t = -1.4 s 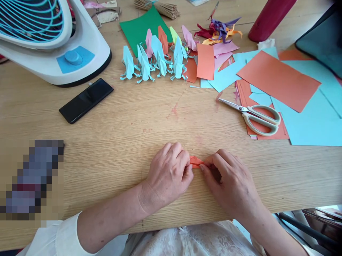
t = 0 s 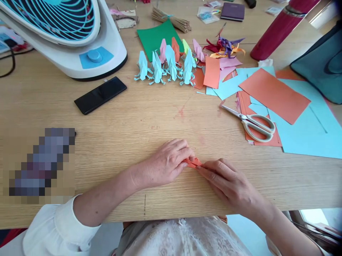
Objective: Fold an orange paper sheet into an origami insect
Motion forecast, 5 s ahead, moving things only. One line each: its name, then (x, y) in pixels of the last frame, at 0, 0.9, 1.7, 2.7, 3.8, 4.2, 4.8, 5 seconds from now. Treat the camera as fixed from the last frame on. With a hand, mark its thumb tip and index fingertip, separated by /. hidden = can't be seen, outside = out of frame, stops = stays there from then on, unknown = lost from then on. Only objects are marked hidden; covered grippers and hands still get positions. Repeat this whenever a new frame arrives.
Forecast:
left hand: (186, 162)/(193, 164) (190, 162)/(192, 164) (191, 161)/(191, 163) (180, 163)/(192, 164) (179, 162)/(191, 164) (179, 162)/(191, 163) (184, 161)/(195, 156) (185, 160)/(193, 161)
right hand: (211, 180)/(195, 169) (210, 181)/(193, 173) (225, 188)/(210, 178) (206, 178)/(190, 172) (206, 177)/(185, 168) (205, 176)/(185, 168) (214, 171)/(201, 165) (212, 164)/(203, 159)

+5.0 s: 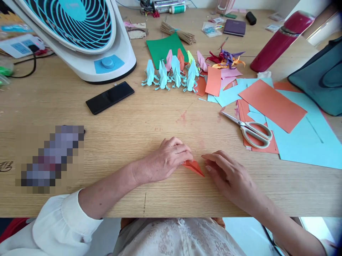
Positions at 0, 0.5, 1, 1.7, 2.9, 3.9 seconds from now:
folded orange origami paper: (191, 164) (185, 164) (190, 161) (182, 161) (175, 162) (175, 160)
left hand: (186, 162)/(193, 163) (185, 158)/(183, 160) (187, 164)/(187, 163) (180, 167)/(183, 164) (168, 166)/(170, 166) (167, 162)/(165, 164)
right hand: (211, 166)/(203, 162) (198, 158)/(186, 158) (201, 163)/(196, 163) (192, 166)/(189, 170) (182, 167)/(180, 167) (181, 164)/(182, 166)

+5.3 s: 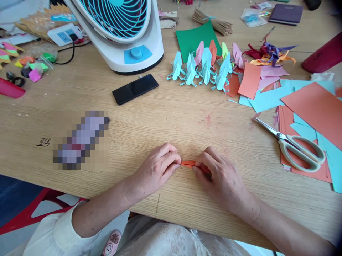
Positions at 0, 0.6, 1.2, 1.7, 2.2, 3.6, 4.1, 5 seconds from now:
left hand: (177, 162)/(179, 167) (178, 163)/(181, 167) (176, 164)/(179, 166) (175, 163)/(185, 165) (172, 176)/(189, 168) (165, 178)/(184, 166) stops
right hand: (200, 167)/(200, 171) (199, 167)/(200, 171) (199, 166)/(194, 166) (199, 167)/(193, 170) (198, 167)/(192, 169) (204, 176)/(188, 169) (201, 177)/(185, 168) (207, 178)/(199, 176)

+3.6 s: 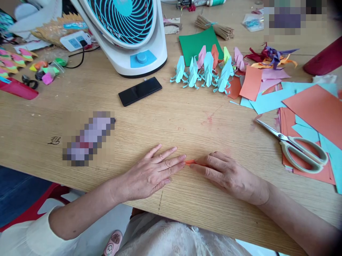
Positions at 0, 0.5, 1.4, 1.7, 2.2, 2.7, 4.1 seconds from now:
left hand: (168, 176)/(186, 165) (168, 176)/(185, 165) (167, 176)/(186, 165) (167, 175)/(186, 164) (168, 176)/(186, 165) (167, 176)/(185, 165) (177, 184)/(184, 166)
right hand: (206, 175)/(190, 167) (203, 175)/(187, 167) (209, 177)/(200, 175) (210, 178)/(202, 175) (208, 180)/(203, 177) (210, 178)/(199, 173) (209, 180)/(204, 180)

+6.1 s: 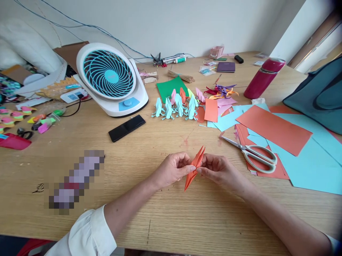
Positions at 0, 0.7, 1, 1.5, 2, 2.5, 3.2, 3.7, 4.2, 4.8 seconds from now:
folded orange origami paper: (194, 167) (189, 182) (191, 183) (189, 183) stops
left hand: (199, 167)/(190, 168) (188, 185)/(185, 184) (187, 185)/(187, 189) (183, 197)/(189, 191) (183, 197)/(190, 191) (182, 198)/(190, 190) (183, 197)/(191, 188) (182, 196)/(191, 189) (182, 197)/(188, 191) (182, 197)/(187, 191)
right hand: (197, 169)/(198, 170) (197, 172)/(201, 173) (200, 177)/(198, 182) (202, 178)/(200, 183) (202, 180)/(202, 183) (202, 182)/(200, 185) (201, 180)/(200, 186) (199, 181)/(199, 188) (199, 183)/(195, 188) (203, 192)/(199, 197)

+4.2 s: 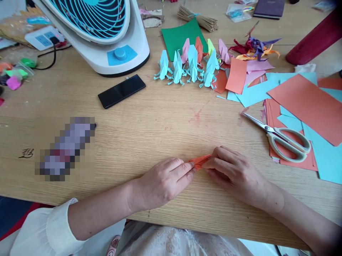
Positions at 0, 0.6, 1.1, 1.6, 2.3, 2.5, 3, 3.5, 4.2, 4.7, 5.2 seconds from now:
left hand: (188, 179)/(195, 172) (187, 178)/(194, 172) (187, 178)/(199, 167) (186, 179)/(194, 171) (188, 179)/(192, 172) (186, 178)/(193, 172) (188, 178)/(196, 170) (188, 178)/(199, 167) (187, 174)/(203, 168) stops
right hand: (209, 166)/(204, 170) (216, 177)/(207, 181) (215, 181)/(214, 189) (218, 181)/(205, 173) (208, 175)/(202, 177) (214, 178)/(202, 174) (216, 182)/(205, 177) (216, 181)/(204, 175) (228, 191)/(211, 181) (216, 189)/(212, 181) (213, 185)/(212, 181)

